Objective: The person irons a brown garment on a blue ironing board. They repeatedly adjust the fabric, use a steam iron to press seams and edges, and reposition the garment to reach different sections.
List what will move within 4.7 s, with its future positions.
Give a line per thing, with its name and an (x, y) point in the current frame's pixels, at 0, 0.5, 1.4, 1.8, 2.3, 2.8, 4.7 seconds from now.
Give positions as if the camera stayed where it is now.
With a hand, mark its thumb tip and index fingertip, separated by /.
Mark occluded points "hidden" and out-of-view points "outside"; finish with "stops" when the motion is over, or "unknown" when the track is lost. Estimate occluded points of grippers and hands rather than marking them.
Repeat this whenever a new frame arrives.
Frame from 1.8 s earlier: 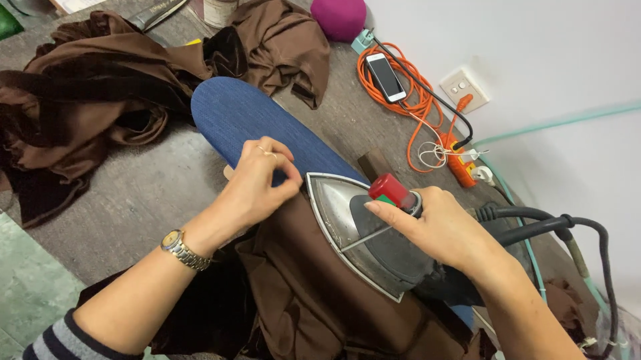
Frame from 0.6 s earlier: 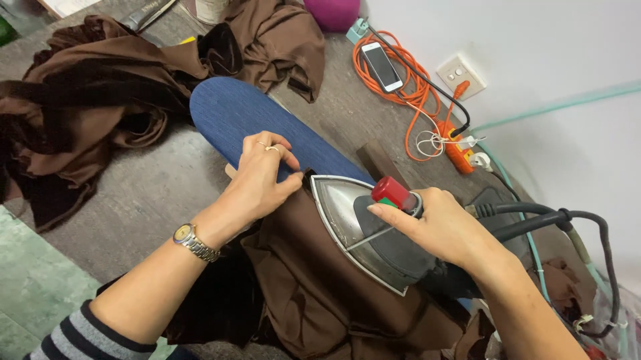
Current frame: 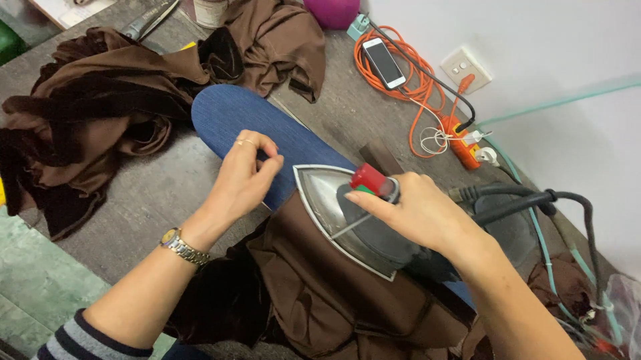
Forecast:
steam iron: (363, 222) (391, 242) (515, 251) (500, 236) (504, 231) stops
wooden clapper block: (381, 158) (381, 158) (381, 158) (439, 192) (450, 179) (371, 211) (340, 146)
brown garment with dark velvet hem: (311, 285) (311, 285) (311, 285) (311, 285) (311, 285) (311, 285) (350, 296)
left hand: (278, 159)/(273, 158) (288, 122)/(292, 117) (370, 170)/(378, 160) (400, 197)/(406, 193) (389, 171)/(409, 158) (319, 213)/(354, 189) (277, 200)/(265, 200)
right hand: (353, 195)/(392, 218) (387, 221)/(420, 243) (537, 221)/(533, 244) (522, 209)/(516, 228) (543, 309)/(544, 304) (541, 332)/(531, 326) (502, 341)/outside

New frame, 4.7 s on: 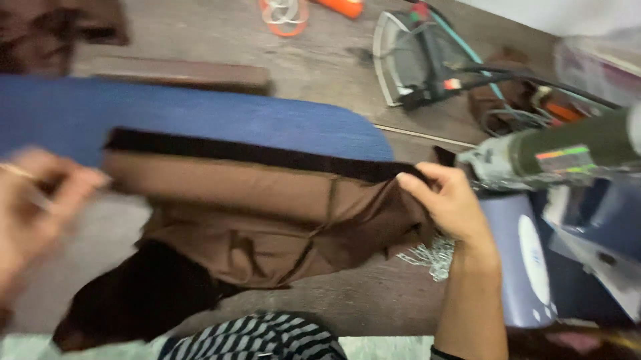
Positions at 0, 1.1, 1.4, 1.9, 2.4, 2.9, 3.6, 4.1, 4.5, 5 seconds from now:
brown garment with dark velvet hem: (255, 220) (117, 262) (23, 256) outside outside outside outside stops
brown garment with darts: (55, 30) (55, 30) (55, 30) (55, 30) (55, 30) (55, 30) outside (18, 139) (51, 151) (42, 167)
left hand: (100, 176)/(90, 183) outside outside outside outside outside outside outside outside outside
right hand: (399, 177)/(414, 194) (118, 266)/(88, 222) (1, 226)/outside outside (38, 22)/(48, 27) outside outside outside outside outside

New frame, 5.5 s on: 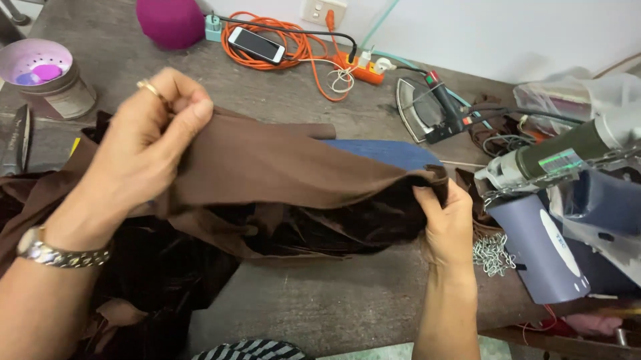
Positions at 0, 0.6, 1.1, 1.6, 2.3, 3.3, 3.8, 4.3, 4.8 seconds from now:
brown garment with darts: (285, 185) (283, 210) (298, 205) (181, 282) (178, 280) (287, 252) (280, 237) (242, 192) (258, 192)
blue sleeve ironing board: (361, 160) (361, 160) (361, 160) (361, 160) (361, 160) (395, 196) (387, 194) stops
left hand: (206, 104)/(205, 117) (249, 193)/(269, 175) (262, 217)/(263, 213) (41, 307)/(54, 307) (37, 205)/(32, 195) (300, 185)/(308, 170) (223, 236)/(229, 235) (222, 131)/(218, 120) (246, 125)/(255, 116)
right hand: (413, 183)/(409, 176) (402, 190)/(368, 187) (380, 177)/(357, 167) (255, 240)/(240, 226) (274, 231)/(266, 232) (348, 222)/(338, 200) (429, 179)/(387, 174) (351, 183)/(348, 172) (346, 169)/(348, 174)

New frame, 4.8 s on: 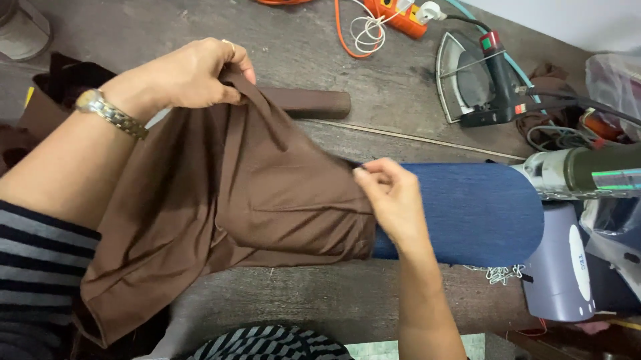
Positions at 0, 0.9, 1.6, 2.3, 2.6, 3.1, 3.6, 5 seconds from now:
steam iron: (476, 80) (476, 80) (476, 80) (476, 80) (476, 80) (476, 80) (476, 80) (469, 101)
brown garment with darts: (240, 195) (233, 207) (226, 210) (233, 210) (204, 205) (214, 213) stops
left hand: (234, 99)/(247, 87) (210, 220)/(208, 216) (205, 187)/(212, 183) (224, 183)/(221, 180) (262, 223)/(264, 184) (290, 239)/(298, 209) (291, 245)/(307, 222) unknown
right hand: (355, 175)/(357, 180) (359, 226)/(367, 228) (348, 189)/(360, 178) (353, 168)/(352, 161) (322, 213)/(311, 183) (335, 238)/(331, 219) (344, 238)/(337, 221) (470, 93)/(487, 94)

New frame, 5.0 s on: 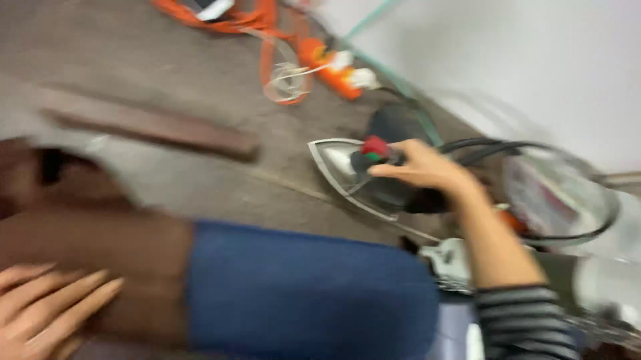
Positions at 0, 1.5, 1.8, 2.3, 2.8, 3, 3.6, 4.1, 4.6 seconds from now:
steam iron: (371, 178) (99, 337) (59, 332) outside (108, 337) (192, 334) (67, 332) (118, 357) (384, 244)
wooden clapper block: (150, 122) (150, 122) (150, 122) (150, 122) (150, 122) (148, 136) (16, 103) outside (47, 313)
brown garment with darts: (90, 255) (31, 246) (19, 246) (5, 268) stops
right hand: (369, 171)/(388, 175) outside/(156, 348) (36, 358)/(122, 342) outside outside/(149, 338) outside/(222, 325) outside/(90, 325) outside (384, 195)/(419, 252)

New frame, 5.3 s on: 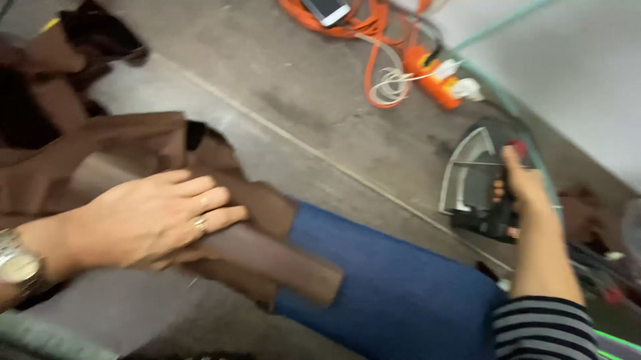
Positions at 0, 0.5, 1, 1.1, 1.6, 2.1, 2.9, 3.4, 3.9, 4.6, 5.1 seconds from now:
wooden clapper block: (215, 232) (203, 119) (238, 100) (231, 100) (129, 101) stops
brown garment with darts: (150, 175) (150, 175) (150, 175) (150, 175) (150, 175) (162, 205) (182, 191) outside (157, 190) (170, 220) (176, 210)
left hand: (219, 253)/(244, 211) (224, 146)/(224, 106) (244, 117)/(253, 90) (236, 103)/(243, 81) outside outside (113, 261)/(114, 183) unknown
right hand: (507, 146)/(501, 176) (529, 197)/(526, 203) (422, 279)/(414, 275) (381, 258)/(375, 254) (159, 153)/(175, 153) (114, 150)/(128, 153) outside unknown

